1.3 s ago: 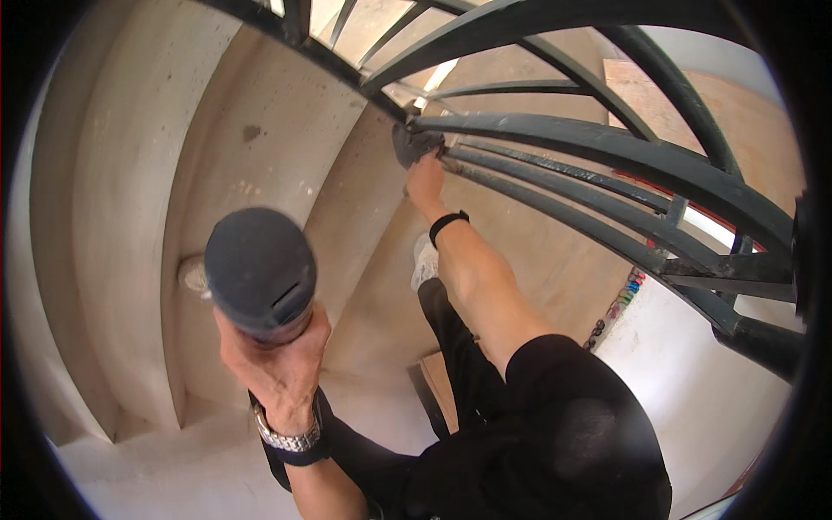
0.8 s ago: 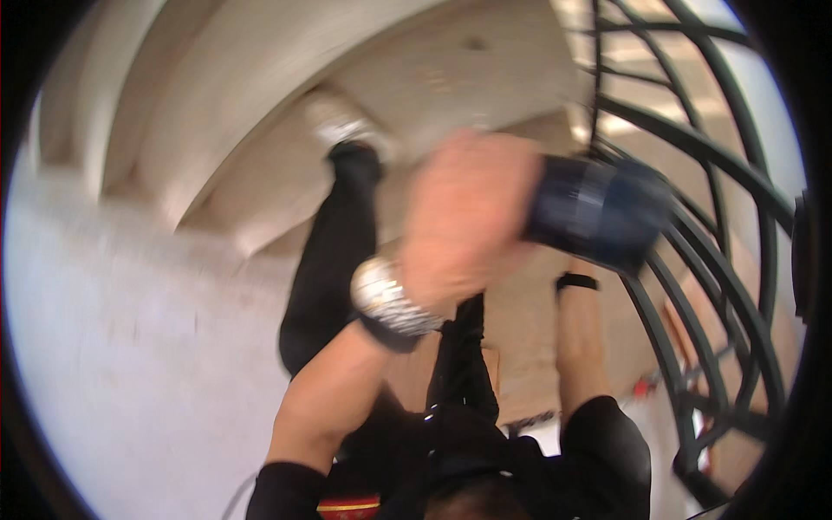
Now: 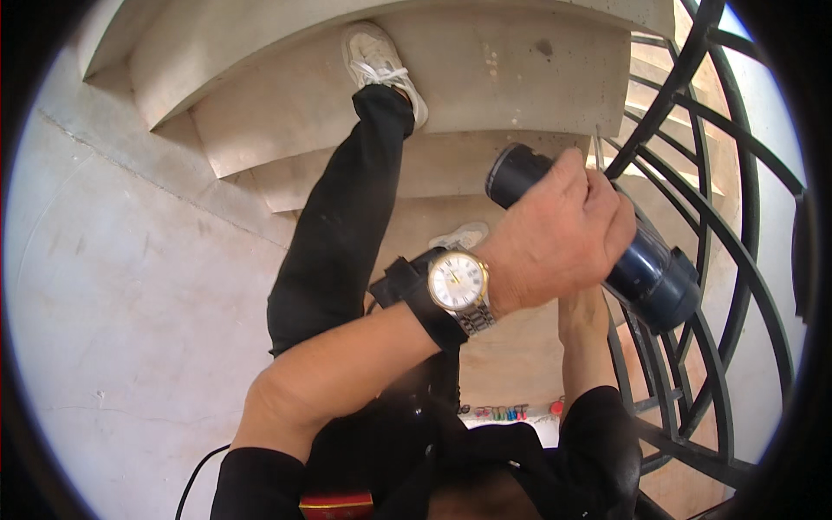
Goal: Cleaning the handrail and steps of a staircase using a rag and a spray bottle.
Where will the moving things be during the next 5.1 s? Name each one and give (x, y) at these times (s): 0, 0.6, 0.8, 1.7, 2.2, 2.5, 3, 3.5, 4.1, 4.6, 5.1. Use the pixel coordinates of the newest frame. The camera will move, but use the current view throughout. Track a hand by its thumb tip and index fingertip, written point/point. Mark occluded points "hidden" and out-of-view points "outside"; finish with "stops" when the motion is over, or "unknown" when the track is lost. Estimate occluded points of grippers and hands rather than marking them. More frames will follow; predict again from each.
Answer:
dark cylindrical bottle: (598, 240) (562, 198) (564, 186) (492, 170) (480, 134) (496, 157) (459, 149) (561, 170) (617, 162) (639, 137) (628, 144)
dark gray rag: hidden (564, 180) (526, 216) (567, 212) (559, 212) (549, 208) (562, 212) (572, 202) (651, 346) (662, 392) (607, 295)
left hand: (593, 231)/(610, 204) (543, 219)/(561, 158) (544, 194)/(564, 139) (501, 198)/(513, 139) (498, 188)/(495, 131) (510, 203)/(514, 146) (494, 203)/(489, 142) (554, 213)/(562, 151) (584, 199)/(602, 130) (600, 177)/(613, 107) (593, 181)/(600, 111)
right hand: (595, 293)/(599, 288) (554, 205)/(560, 199) (537, 231)/(547, 221) (561, 215)/(562, 213) (567, 226)/(578, 224) (534, 223)/(534, 222) (552, 223)/(556, 220) (570, 216)/(576, 213) (634, 363)/(645, 361) (643, 404)/(664, 405) (625, 328)/(638, 320)

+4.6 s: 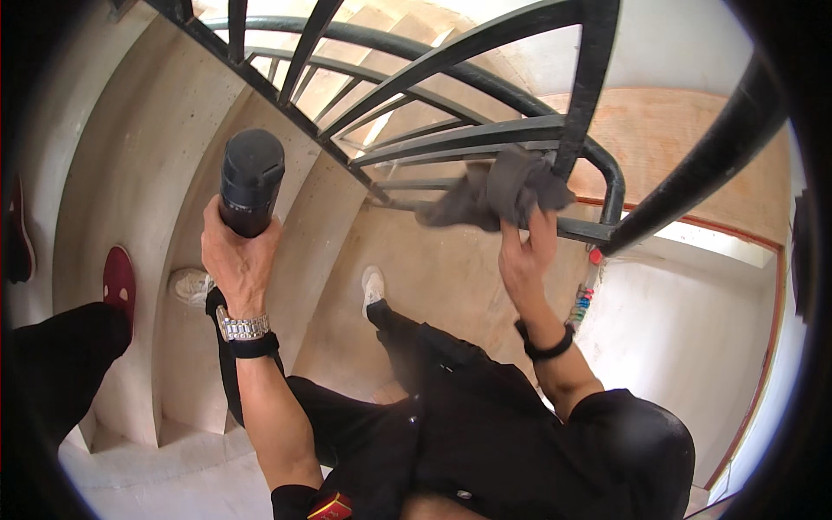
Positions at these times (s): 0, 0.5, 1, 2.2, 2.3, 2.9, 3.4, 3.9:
dark cylindrical bottle: (251, 182) (260, 185) (253, 176) (268, 220) (253, 228) (267, 213) (263, 203) (305, 331)
dark gray rag: (501, 191) (401, 215) (476, 169) (371, 176) (360, 172) (362, 160) (501, 194) (582, 41)
left hand: (264, 219)/(228, 196) (270, 221)/(234, 200) (262, 216)/(222, 194) (277, 248)/(244, 224) (266, 253)/(230, 236) (272, 246)/(242, 221) (274, 228)/(232, 202) (368, 323)/(309, 306)
right hand: (505, 214)/(517, 191) (438, 207)/(437, 192) (505, 186)/(490, 172) (372, 171)/(373, 167) (369, 158)/(362, 155) (398, 150)/(384, 142) (559, 193)/(535, 159) (546, 82)/(615, 31)

